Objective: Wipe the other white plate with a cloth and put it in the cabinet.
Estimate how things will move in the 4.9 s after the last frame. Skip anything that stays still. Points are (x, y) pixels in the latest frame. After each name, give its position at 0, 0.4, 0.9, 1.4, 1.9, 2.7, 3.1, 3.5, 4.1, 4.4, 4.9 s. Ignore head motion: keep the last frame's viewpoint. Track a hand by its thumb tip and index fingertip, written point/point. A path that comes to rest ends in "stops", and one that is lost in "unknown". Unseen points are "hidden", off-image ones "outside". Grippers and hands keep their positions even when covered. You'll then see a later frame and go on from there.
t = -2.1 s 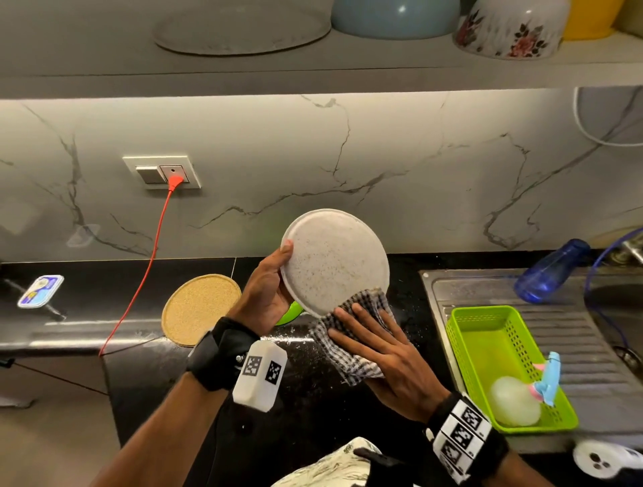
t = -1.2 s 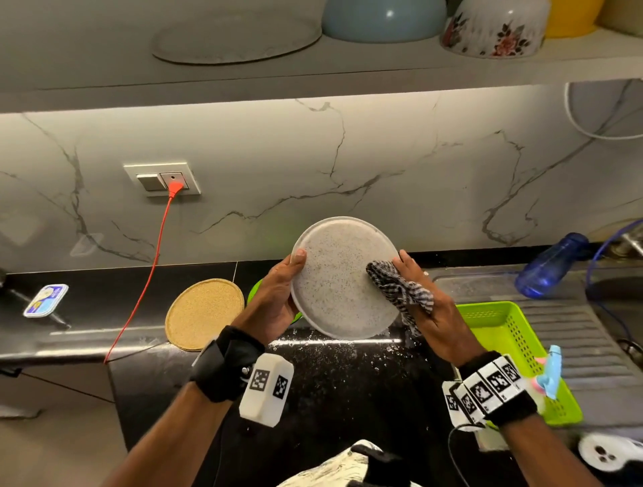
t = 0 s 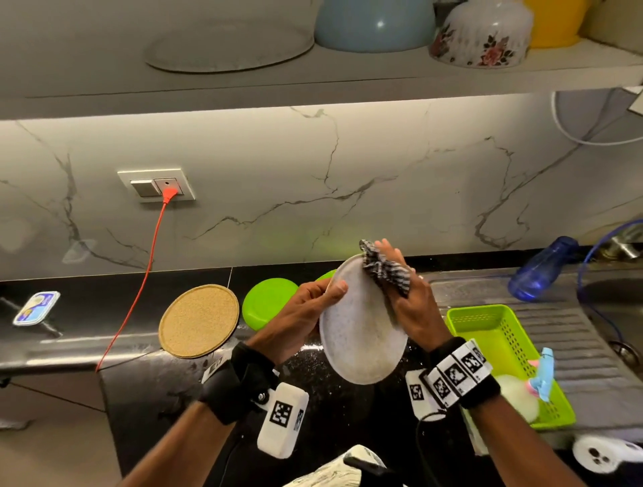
white speckled plate: (362, 319) (364, 327) (351, 298) (344, 275) (360, 297) (358, 301) (357, 310) (352, 313) (297, 228) (224, 19) outside
black and white checkered cloth: (385, 268) (375, 265) (396, 303) (353, 325) (355, 276) (464, 314) (468, 326) (476, 345) stops
left hand: (340, 286)/(359, 294) (349, 293)/(363, 292) (316, 266)/(330, 268) (312, 255)/(325, 254) (318, 247)/(353, 265) (325, 268)/(339, 270) (325, 277)/(339, 282) (322, 279)/(335, 287) (226, 220)/(238, 210) (103, 91)/(90, 66) (136, 91)/(142, 74)
right hand: (382, 276)/(383, 243) (371, 271)/(360, 251) (389, 316)/(390, 283) (343, 341)/(332, 317) (347, 306)/(344, 254) (468, 323)/(475, 313) (474, 345)/(470, 348) (427, 319)/(426, 323) (370, 223)/(363, 213) (362, 69)/(352, 18) outside

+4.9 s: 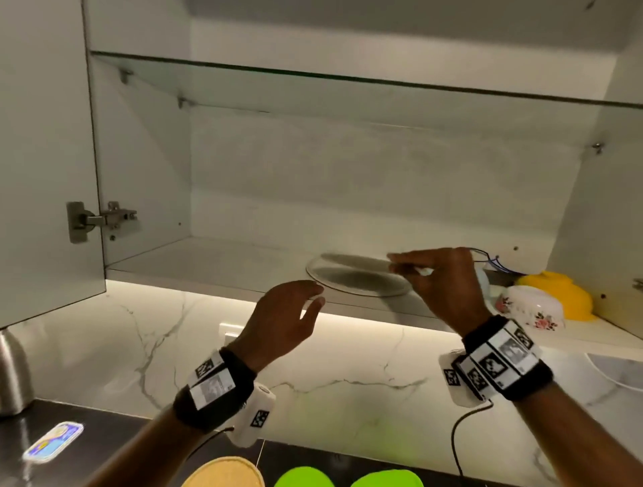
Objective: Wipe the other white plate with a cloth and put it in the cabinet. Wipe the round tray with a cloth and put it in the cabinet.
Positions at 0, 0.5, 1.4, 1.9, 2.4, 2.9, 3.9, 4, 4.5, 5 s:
white speckled plate: (370, 264) (347, 270) (356, 277) stops
round tan speckled tray: (223, 478) (223, 478) (223, 478) (223, 478) (223, 478) outside outside outside outside outside
left hand: (321, 300)/(321, 290) (317, 303)/(318, 289) (279, 353)/(290, 331) outside outside outside outside outside outside outside
right hand: (395, 266)/(392, 254) (349, 292)/(345, 279) (339, 365)/(335, 358) outside outside outside outside outside outside outside

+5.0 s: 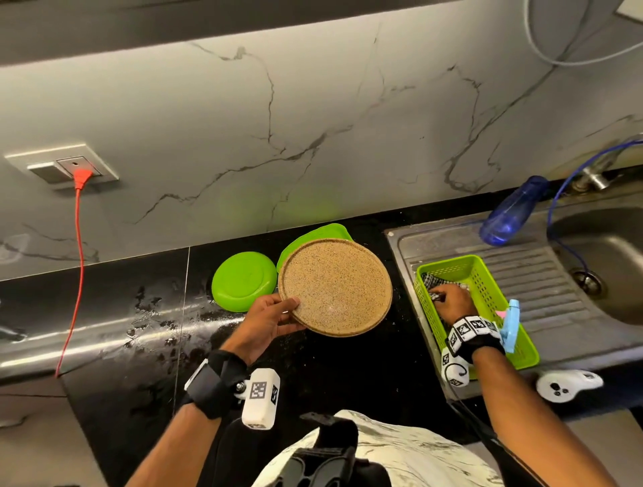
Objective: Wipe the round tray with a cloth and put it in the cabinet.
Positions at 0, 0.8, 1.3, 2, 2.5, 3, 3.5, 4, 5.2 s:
black and white checkered cloth: (443, 286) (329, 295) (317, 287) (280, 268) (327, 233) (319, 232) (265, 299) (319, 301) (330, 264)
round tan speckled tray: (336, 287) (334, 272) (323, 275) (321, 271) (320, 279) (315, 267) (287, 259) (283, 259) (302, 280)
left hand: (296, 301)/(301, 305) (291, 287)/(299, 288) (288, 300)/(291, 274) (283, 296)/(279, 264) (287, 299)/(292, 272) (281, 291)/(285, 259) (230, 252)/(258, 251) (240, 263)/(248, 252) (269, 284)/(275, 271)
right hand: (436, 306)/(430, 297) (323, 317)/(320, 300) (310, 315)/(306, 270) (273, 296)/(262, 253) (310, 246)/(312, 210) (311, 249)/(308, 209) (264, 327)/(238, 291) (314, 320)/(304, 285) (330, 271)/(340, 236)

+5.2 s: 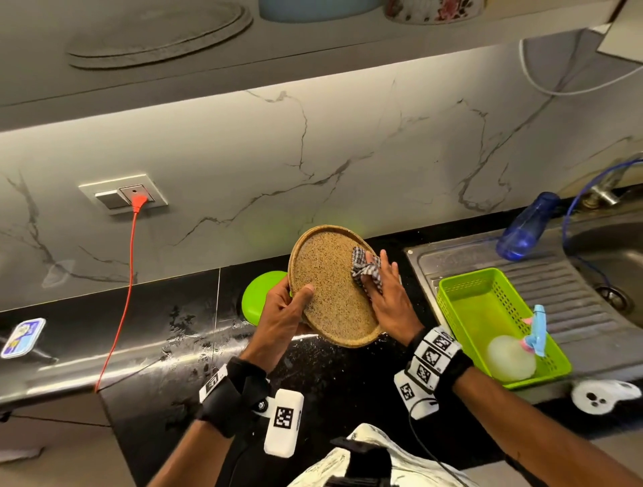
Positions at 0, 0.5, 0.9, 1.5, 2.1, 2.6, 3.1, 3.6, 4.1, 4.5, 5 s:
black and white checkered cloth: (366, 267) (334, 267) (377, 278) (378, 274) (340, 289) (390, 310) (377, 302) (433, 291) (431, 274) (363, 270) (347, 247)
round tan speckled tray: (338, 286) (355, 306) (341, 290) (358, 301) (354, 294) (336, 285) (334, 286) (360, 270) (345, 305) (352, 312) (356, 300)
left hand: (310, 288)/(314, 277) (324, 301)/(328, 284) (311, 291)/(312, 275) (337, 302)/(341, 288) (320, 301)/(334, 283) (299, 275)/(309, 281) (290, 265)/(301, 272) (304, 264)/(308, 278) (294, 275)/(311, 277) (304, 271)/(333, 288) (318, 265)/(338, 262)
right hand: (366, 274)/(370, 246) (330, 287)/(321, 251) (376, 294)/(380, 256) (374, 272)/(381, 253) (325, 306)/(320, 268) (388, 331)/(366, 303) (370, 310)/(364, 287) (414, 263)/(409, 264) (435, 246)/(425, 254) (342, 289)/(342, 250) (341, 263)/(337, 228)

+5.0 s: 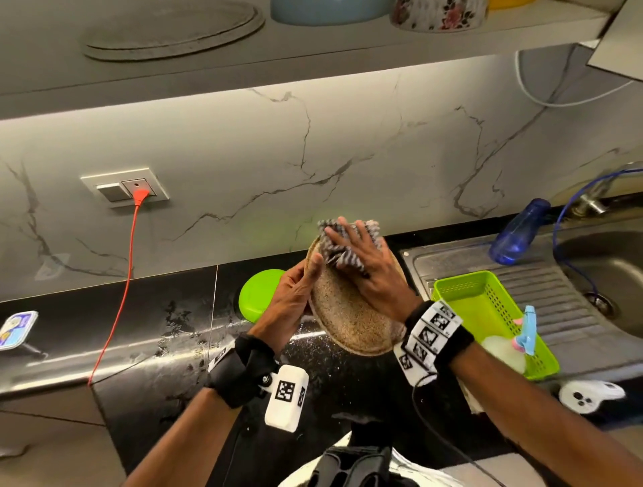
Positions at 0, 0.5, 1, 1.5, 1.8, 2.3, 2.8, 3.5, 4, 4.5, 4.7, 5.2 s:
black and white checkered cloth: (348, 244) (321, 278) (372, 296) (354, 302) (397, 271) (401, 274) (363, 292) (372, 258) (381, 256) (380, 320) (361, 325) (347, 299)
round tan speckled tray: (356, 294) (347, 274) (328, 269) (342, 269) (351, 284) (358, 287) (366, 294) (377, 318) (367, 314) (338, 277) (345, 279) (363, 290)
left hand: (320, 259)/(338, 258) (289, 247)/(325, 262) (281, 258)/(290, 253) (293, 269)/(304, 260) (303, 279)/(313, 271) (313, 280)/(323, 270) (329, 278)/(339, 267) (357, 297)/(364, 278) (336, 295)/(341, 272) (299, 265)/(301, 254) (304, 262)/(309, 255) (320, 261)/(336, 265)
right hand: (342, 259)/(338, 225) (305, 305)/(298, 265) (371, 312)/(363, 280) (344, 324)/(333, 289) (391, 277)/(400, 247) (384, 282)/(385, 252) (330, 299)/(332, 263) (348, 271)/(346, 238) (378, 265)/(379, 235) (372, 342)/(366, 303) (351, 357)/(340, 318) (329, 319)/(318, 280)

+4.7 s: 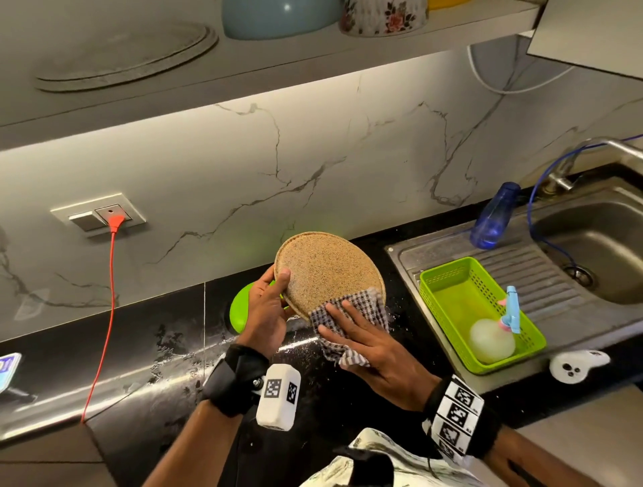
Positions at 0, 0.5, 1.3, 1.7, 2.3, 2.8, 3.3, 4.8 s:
black and white checkered cloth: (349, 325) (332, 301) (363, 259) (374, 266) (395, 271) (359, 270) (379, 300) (394, 329)
round tan speckled tray: (330, 281) (347, 290) (344, 319) (336, 312) (332, 279) (328, 304) (318, 274) (332, 259)
left hand: (286, 270)/(292, 262) (300, 267)/(318, 269) (323, 314)/(336, 285) (317, 294)/(325, 272) (287, 288)/(283, 272) (320, 292)/(323, 286) (278, 272)/(282, 257) (277, 255)/(286, 247)
right hand: (342, 358)/(328, 320) (316, 323)/(301, 286) (344, 273)/(327, 256) (369, 259)/(357, 236) (391, 249)/(381, 229) (355, 271)/(342, 238) (385, 276)/(376, 270) (389, 310)/(392, 306)

